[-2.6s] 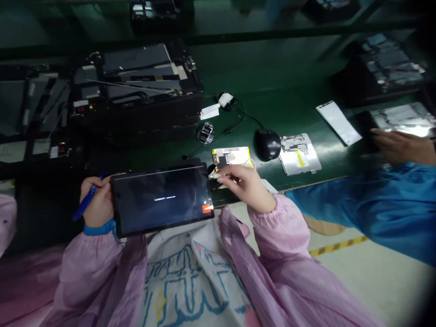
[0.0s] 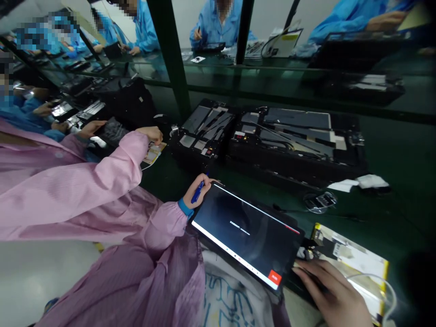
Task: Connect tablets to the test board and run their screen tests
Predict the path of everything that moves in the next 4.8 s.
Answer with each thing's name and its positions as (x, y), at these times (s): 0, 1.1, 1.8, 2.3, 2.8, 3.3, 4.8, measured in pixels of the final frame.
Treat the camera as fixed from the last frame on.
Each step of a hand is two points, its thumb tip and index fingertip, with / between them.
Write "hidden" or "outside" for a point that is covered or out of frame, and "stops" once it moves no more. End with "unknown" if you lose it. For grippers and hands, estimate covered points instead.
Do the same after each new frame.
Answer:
black tablet with exposed back: (244, 233) (244, 235) (243, 222) (244, 220) (242, 221) (244, 234) (244, 218)
blue marker pen: (198, 191) (196, 193) (197, 184) (200, 184) (199, 184) (195, 191) (208, 183)
white USB cable: (378, 277) (381, 288) (391, 276) (402, 280) (414, 273) hidden outside
left hand: (213, 183)/(205, 186) (211, 185)/(203, 188) (216, 179)/(206, 178) (219, 179)/(207, 177) (218, 179)/(207, 178) (212, 185)/(204, 186) (229, 179)/(215, 175)
right hand: (301, 271)/(297, 266) (297, 276)/(296, 271) (303, 265)/(295, 255) (306, 263)/(298, 255) (323, 223)/(315, 217) (290, 212)/(287, 210) (309, 260)/(307, 255)

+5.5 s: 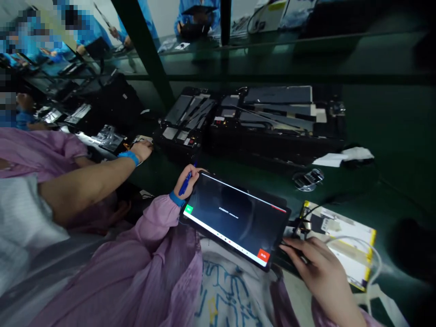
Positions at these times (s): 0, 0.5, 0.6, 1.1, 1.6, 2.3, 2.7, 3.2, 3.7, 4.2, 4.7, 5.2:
black tablet with exposed back: (233, 217) (232, 217) (232, 215) (231, 212) (233, 216) (231, 214) (232, 214) (229, 217) (232, 209) (231, 209) (233, 204) (238, 203)
blue marker pen: (186, 183) (185, 183) (186, 182) (186, 180) (186, 182) (187, 179) (187, 180) (188, 181) (189, 179) (189, 179) (188, 178) (195, 173)
white USB cable: (368, 245) (373, 247) (377, 248) (369, 248) (373, 248) (392, 243) stops
left hand: (201, 173)/(194, 177) (200, 174)/(193, 177) (200, 173)/(193, 176) (201, 172)/(194, 174) (201, 173)/(194, 176) (200, 173)/(194, 174) (200, 174)/(194, 175) (200, 175)/(194, 177) (203, 175)/(197, 174) (203, 175)/(199, 174) (205, 172)/(198, 171) (209, 169)/(205, 167)
right hand: (285, 247)/(284, 244) (283, 246)/(280, 243) (283, 245)/(280, 242) (288, 240)/(281, 235) (293, 243)/(293, 244) (249, 209)/(263, 185) (182, 245)/(181, 217) (229, 246)/(233, 224) (244, 247)/(238, 232) (243, 247)/(237, 234) (311, 204)/(311, 197) (315, 200)/(308, 199)

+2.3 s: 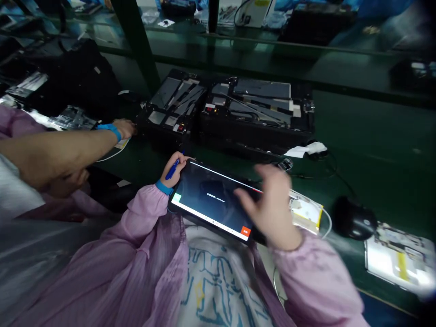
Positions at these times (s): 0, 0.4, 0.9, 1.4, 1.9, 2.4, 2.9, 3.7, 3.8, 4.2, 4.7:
black tablet with exposed back: (217, 200) (217, 200) (216, 202) (217, 196) (217, 195) (219, 190) (223, 190) (221, 191) stops
blue marker pen: (173, 168) (173, 169) (174, 170) (175, 168) (176, 168) (175, 166) (182, 161) (179, 164) stops
left hand: (187, 162)/(181, 163) (187, 163)/(181, 163) (187, 164)/(181, 166) (189, 164)/(184, 163) (190, 164)/(185, 163) (192, 161)/(185, 159) (196, 158)/(192, 155) (195, 159)/(189, 158) (195, 159)/(189, 158) (196, 159)/(190, 157) (195, 158)/(190, 154)
right hand: (235, 193)/(247, 171) (170, 234)/(168, 206) (215, 229)/(219, 209) (228, 229)/(223, 216) (227, 229)/(222, 218) (282, 186)/(282, 181) (285, 184)/(279, 183) (284, 186)/(280, 187) (283, 186)/(279, 187) (284, 187)/(280, 188) (268, 214)/(294, 196)

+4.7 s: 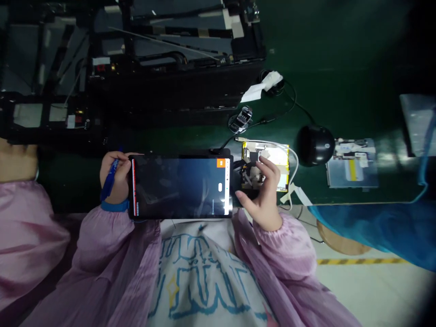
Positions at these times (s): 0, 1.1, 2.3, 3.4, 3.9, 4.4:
black tablet with exposed back: (181, 186) (176, 186) (176, 183) (177, 184) (175, 185) (174, 200)
blue marker pen: (109, 180) (107, 178) (104, 175) (104, 176) (105, 179) (24, 245)
left hand: (132, 162)/(123, 159) (131, 160)/(123, 157) (127, 157)/(120, 156) (127, 158)/(120, 158) (131, 164)/(118, 160) (98, 218)/(71, 225)

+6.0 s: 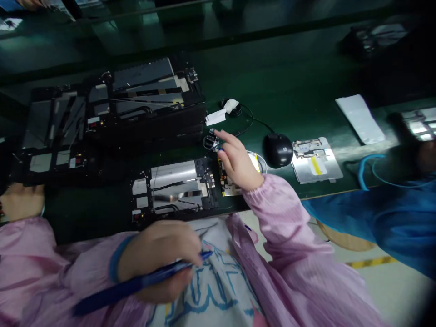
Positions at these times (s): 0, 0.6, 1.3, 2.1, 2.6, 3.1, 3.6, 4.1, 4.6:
black tablet with exposed back: (174, 189) (176, 186) (172, 187) (165, 198) (167, 196) (283, 103) (188, 68) (164, 66) (164, 66)
black tablet with exposed back: (143, 93) (143, 93) (143, 93) (143, 93) (143, 93) (143, 93) (143, 93) (136, 107) (184, 204)
blue marker pen: hidden (183, 198) (171, 213) (124, 210) (130, 213) (120, 198) (82, 163) (54, 170) (126, 214)
right hand: (219, 154)/(214, 158) (213, 173)/(210, 174) (198, 220)/(204, 222) (196, 179)/(208, 182) (193, 187)/(201, 175) (326, 99)/(338, 88) (212, 46)/(214, 51) (194, 97)/(199, 72) (222, 196)/(224, 172)

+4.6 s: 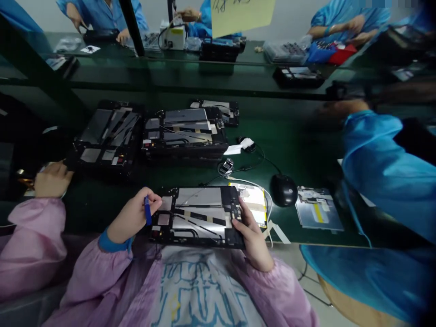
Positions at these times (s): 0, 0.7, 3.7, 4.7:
black tablet with exposed back: (198, 216) (180, 214) (192, 208) (215, 214)
blue marker pen: (148, 211) (147, 207) (139, 207) (233, 187)
thin black pry tool: hidden hidden (235, 205) (248, 195)
left hand: (161, 200)/(152, 203) (153, 198)/(146, 200) (150, 194)/(143, 196) (239, 185)/(236, 182)
right hand: (233, 218)/(237, 196) (194, 220)/(207, 196) (232, 211)/(237, 190) (230, 211)/(237, 194)

